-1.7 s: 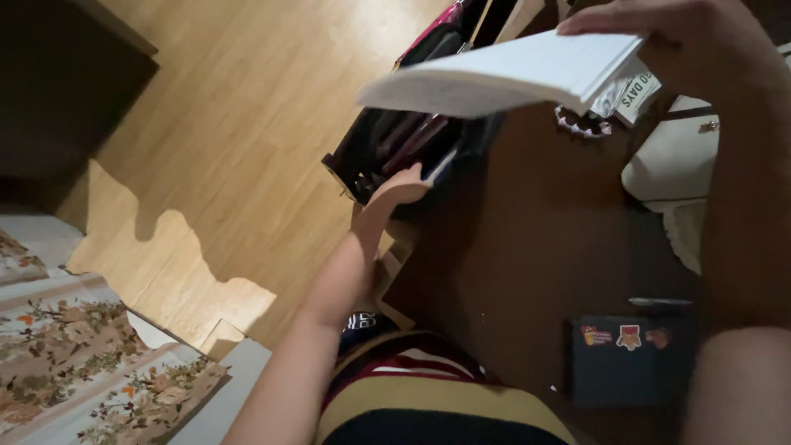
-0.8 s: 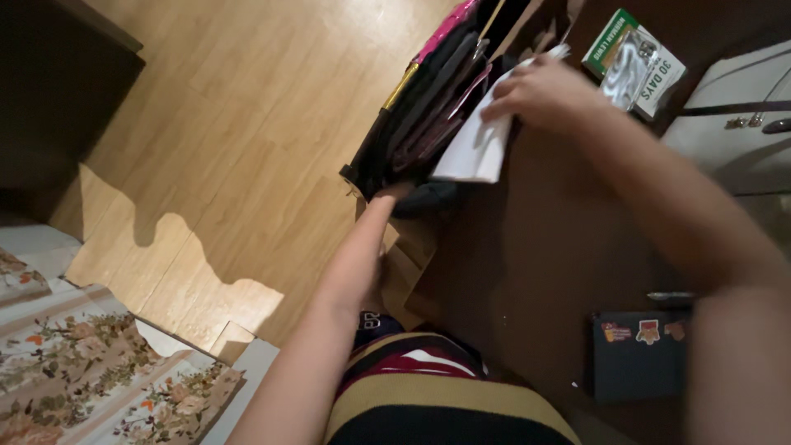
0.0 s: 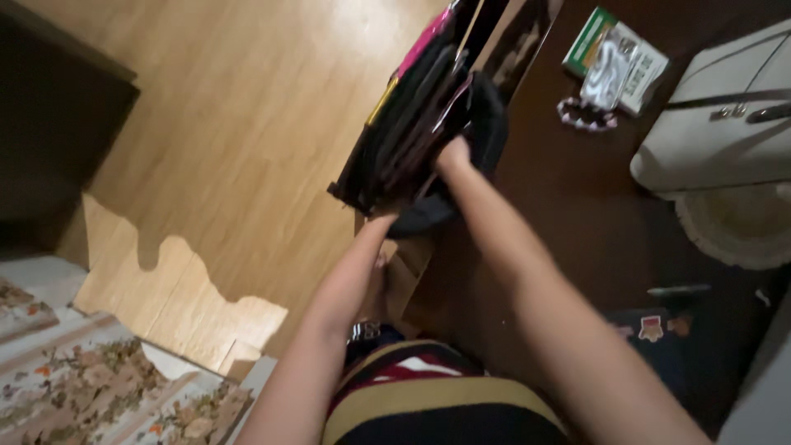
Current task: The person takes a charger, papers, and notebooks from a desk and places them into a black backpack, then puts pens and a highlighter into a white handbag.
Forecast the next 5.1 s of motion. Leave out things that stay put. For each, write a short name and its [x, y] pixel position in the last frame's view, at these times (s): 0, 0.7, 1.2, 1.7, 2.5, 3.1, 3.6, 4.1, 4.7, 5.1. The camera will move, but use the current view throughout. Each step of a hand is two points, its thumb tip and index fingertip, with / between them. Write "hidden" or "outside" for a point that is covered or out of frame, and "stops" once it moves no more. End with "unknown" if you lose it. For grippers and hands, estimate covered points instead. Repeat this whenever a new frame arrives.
clear gray pen: [677, 290] [677, 290] [677, 290] [677, 290] [677, 290] [709, 256] [711, 224] [684, 188] [658, 187] [632, 199]
yellow pencil: hidden hidden hidden hidden hidden hidden outside [762, 136] [728, 161] [659, 207]
black backpack: [423, 136] [429, 93] stops
dark notebook with stickers: [667, 352] [667, 352] [667, 352] [681, 325] [687, 323] [678, 320] stops
left hand: [417, 174]/[407, 161] [564, 149]/[541, 107] [637, 274]/[637, 247] [637, 276]/[639, 257] [652, 266]/[661, 248] [665, 256]/[682, 235] [669, 231]/[668, 223] [648, 208]/[645, 194] [625, 196]/[627, 192] [602, 213]/[600, 205]
right hand: [427, 142]/[424, 128] [537, 160]/[547, 127] [648, 300]/[677, 297] [622, 312]/[655, 311] [631, 312]/[664, 311] [727, 276]/[746, 268] [750, 249]/[750, 239] [731, 148]/[748, 143] [674, 178]/[680, 177] [593, 233]/[591, 233]

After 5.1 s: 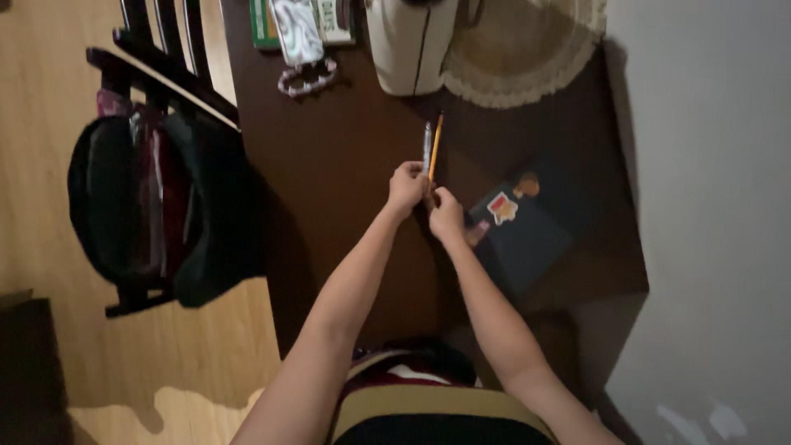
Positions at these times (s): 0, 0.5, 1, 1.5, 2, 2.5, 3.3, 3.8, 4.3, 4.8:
clear gray pen: [426, 150] [384, 162] [358, 108] [335, 30] [374, 62] [437, 65] [455, 82] [406, 100] [186, 219] hidden
yellow pencil: [435, 148] [387, 153] [356, 97] [334, 18] [376, 54] [431, 34] [440, 83] [385, 115] [156, 232] [194, 226]
white handbag with brown straps: [412, 40] [412, 40] [412, 40] [418, 40] [409, 108] [405, 112] [417, 105] [410, 129] [426, 130] [426, 130]
black backpack: [163, 204] [163, 204] [163, 204] [163, 204] [163, 204] [163, 204] [163, 204] [163, 204] [202, 238] [212, 245]
left hand: [424, 174]/[421, 166] [393, 182]/[392, 179] [375, 130]/[377, 132] [357, 69]/[362, 63] [385, 110]/[385, 96] [441, 93]/[429, 67] [421, 127]/[461, 114] [344, 111]/[354, 89] [238, 255]/[233, 245] [293, 257]/[280, 243]
right hand: [429, 195]/[432, 194] [424, 183]/[423, 185] [401, 34]/outside [411, 103]/[406, 108] [375, 242]/[380, 221] [436, 20]/[455, 38] [432, 59]/[443, 76] [399, 52]/[394, 89] [190, 205]/[202, 220] [244, 209]/[250, 193]

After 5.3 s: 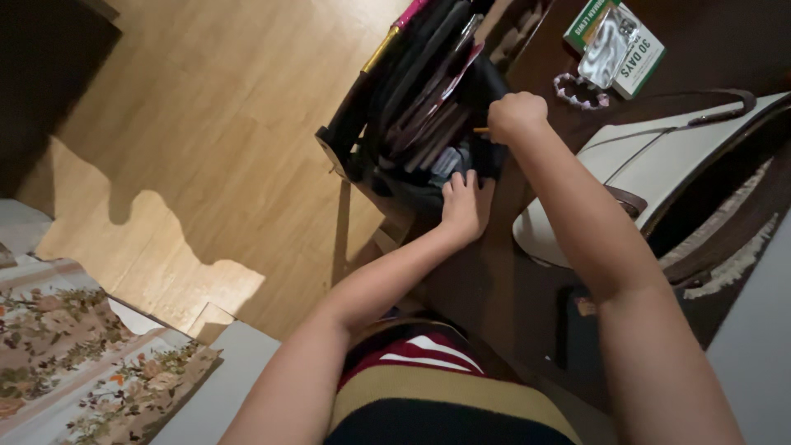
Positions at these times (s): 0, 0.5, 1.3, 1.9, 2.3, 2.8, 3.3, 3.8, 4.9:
clear gray pen: hidden hidden [466, 118] [453, 95] [454, 108] [459, 114] [471, 95] hidden [482, 125]
yellow pencil: [484, 130] [490, 139] [465, 105] [444, 70] [450, 82] [457, 94] [479, 84] hidden [506, 88]
black backpack: [426, 124] [429, 115] [421, 120] [416, 120] [424, 114] [434, 109] [433, 110] [417, 107] [422, 114]
left hand: [482, 198]/[485, 183] [482, 181]/[480, 169] [456, 87]/[458, 101] [441, 62]/[439, 67] [452, 79]/[445, 78] [459, 93]/[455, 92] [444, 75]/[449, 76] [467, 108]/[474, 82] [493, 164]/[476, 163]
right hand: [497, 140]/[500, 126] [502, 142]/[514, 146] [491, 109]/[478, 140] [468, 159]/[468, 161] [495, 145]/[490, 146] [489, 147]/[497, 144] [573, 92]/[537, 88] [474, 76]/[472, 81] [494, 110]/[494, 99]

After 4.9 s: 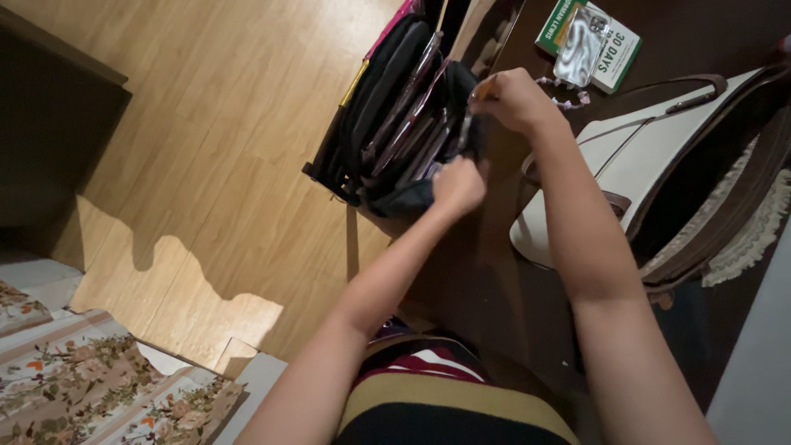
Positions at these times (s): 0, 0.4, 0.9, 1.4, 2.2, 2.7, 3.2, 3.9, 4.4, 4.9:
yellow pencil: [483, 89] [495, 95] [509, 102] [517, 84] [503, 101] [498, 111] [482, 122] [462, 135] hidden hidden
left hand: [483, 163]/[467, 164] [482, 167]/[471, 163] [461, 136]/[452, 130] [448, 133]/[447, 130] [442, 132]/[442, 134] [447, 135]/[444, 134] [450, 139]/[447, 135] [441, 128]/[443, 122] [448, 139]/[444, 134] [449, 141]/[446, 134]
right hand: [475, 112]/[474, 101] [479, 119]/[473, 109] [498, 121]/[490, 112] [496, 104]/[500, 96] [483, 117]/[483, 106] [483, 124]/[477, 113] [462, 132]/[453, 131] [472, 138]/[460, 128] [470, 134]/[456, 129] [456, 139]/[459, 141]

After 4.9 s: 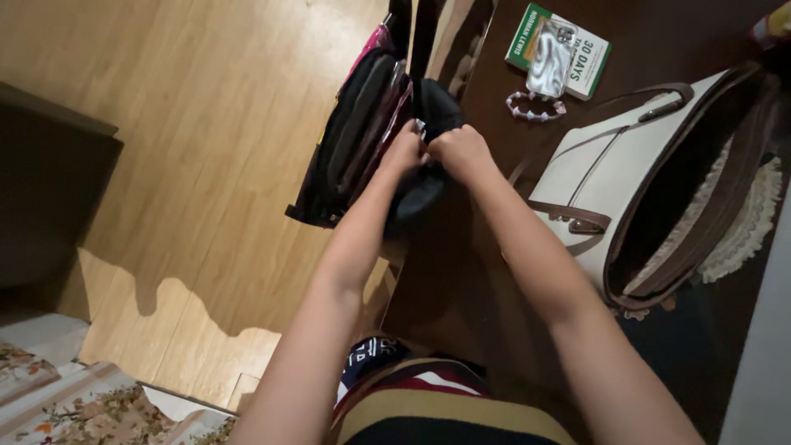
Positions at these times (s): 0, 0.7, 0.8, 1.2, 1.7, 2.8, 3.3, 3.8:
black backpack: [381, 142] [386, 118] stops
dark notebook with stickers: [674, 340] [674, 340] [674, 340] [674, 340] [690, 333] [626, 301] stops
left hand: [428, 155]/[425, 148] [439, 137]/[441, 134] [472, 162]/[475, 158] [548, 278]/[551, 272] [601, 309]/[612, 291] [528, 305]/[544, 273] [478, 222]/[477, 199] [478, 206]/[481, 181]
right hand: [432, 154]/[435, 155] [482, 163]/[474, 183] [493, 190]/[481, 203] [526, 267]/[526, 249] [651, 362]/[646, 355] [586, 345]/[582, 342] [484, 240]/[488, 231] [528, 295]/[525, 271]

